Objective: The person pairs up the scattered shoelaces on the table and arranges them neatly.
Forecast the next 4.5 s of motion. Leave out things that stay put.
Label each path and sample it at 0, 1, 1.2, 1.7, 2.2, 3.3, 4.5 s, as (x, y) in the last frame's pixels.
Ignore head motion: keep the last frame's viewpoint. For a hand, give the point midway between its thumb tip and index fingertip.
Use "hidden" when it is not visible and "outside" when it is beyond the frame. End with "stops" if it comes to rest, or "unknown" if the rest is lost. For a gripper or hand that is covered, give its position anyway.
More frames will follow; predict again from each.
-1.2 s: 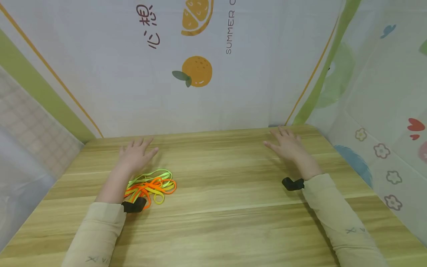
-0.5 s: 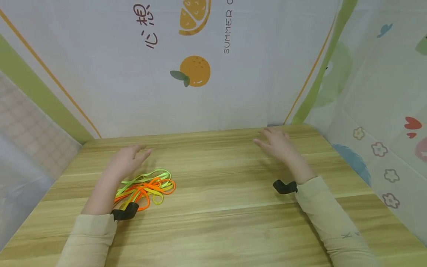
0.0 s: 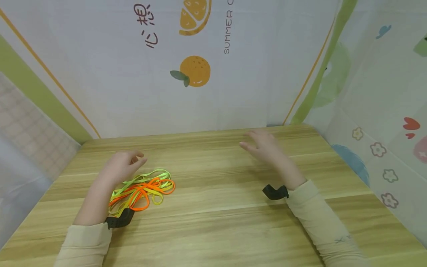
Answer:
left hand: (142, 158) (142, 171) (141, 174) (142, 184) (146, 186) (149, 190) (147, 191)
right hand: (238, 139) (207, 153) (201, 158) (190, 170) (179, 184) (170, 194) (173, 190)

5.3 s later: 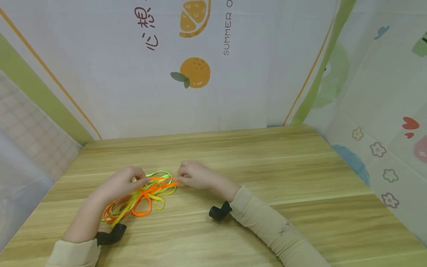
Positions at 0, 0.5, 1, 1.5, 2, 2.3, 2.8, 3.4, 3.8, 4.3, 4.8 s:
orange shoelace: (153, 179) (151, 173) (149, 168) (152, 166) (160, 163) (168, 161) (179, 158) (191, 154) (197, 153) (203, 151) (207, 152)
left hand: (144, 184) (141, 177) (138, 173) (139, 174) (136, 173) (137, 171) (137, 169) (133, 166) (133, 163) (134, 160) (135, 159)
right hand: (174, 183) (175, 176) (182, 170) (191, 163) (207, 159) (217, 157) (229, 153) (247, 149) (255, 147) (266, 145) (273, 146)

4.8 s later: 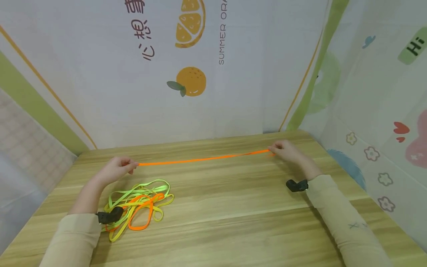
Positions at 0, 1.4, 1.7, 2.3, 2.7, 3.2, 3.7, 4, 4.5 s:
right hand: (270, 151) (278, 149) (278, 148) (282, 149) (282, 151) (282, 150) (281, 150) (282, 150) (280, 147)

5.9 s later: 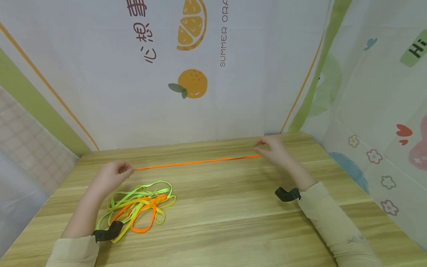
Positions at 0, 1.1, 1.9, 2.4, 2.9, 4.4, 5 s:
left hand: (130, 170) (135, 197) (135, 212) (135, 216) (133, 220) (135, 220) (131, 218)
right hand: (251, 148) (212, 175) (180, 194) (169, 195) (161, 199) (162, 208) (165, 206)

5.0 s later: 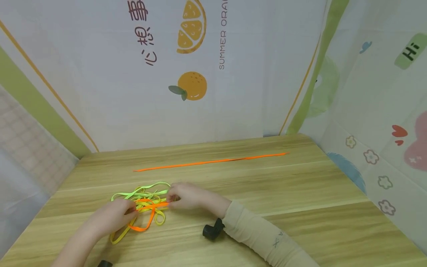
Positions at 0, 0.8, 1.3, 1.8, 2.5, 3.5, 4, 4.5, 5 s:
orange shoelace: (147, 207) (145, 206) (145, 205) (144, 204) (145, 198) (160, 190) (173, 184) (186, 181) (195, 178)
left hand: (131, 218) (129, 216) (128, 214) (128, 212) (128, 206) (125, 204) (120, 200) (119, 197) (120, 192)
right hand: (165, 206) (170, 201) (177, 200) (187, 194) (202, 186) (231, 172) (243, 168) (259, 167) (269, 166)

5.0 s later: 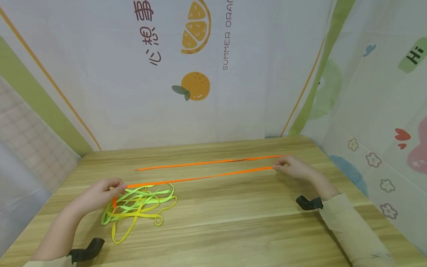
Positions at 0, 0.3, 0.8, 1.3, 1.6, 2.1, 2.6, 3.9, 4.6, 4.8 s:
orange shoelace: (197, 178) (202, 176) (206, 173) (208, 170) (209, 168) (212, 165) stops
left hand: (123, 190) (122, 187) (124, 183) (123, 180) (124, 179) (127, 176) (130, 173) stops
right hand: (270, 168) (275, 167) (281, 165) (285, 161) (288, 160) (290, 158) stops

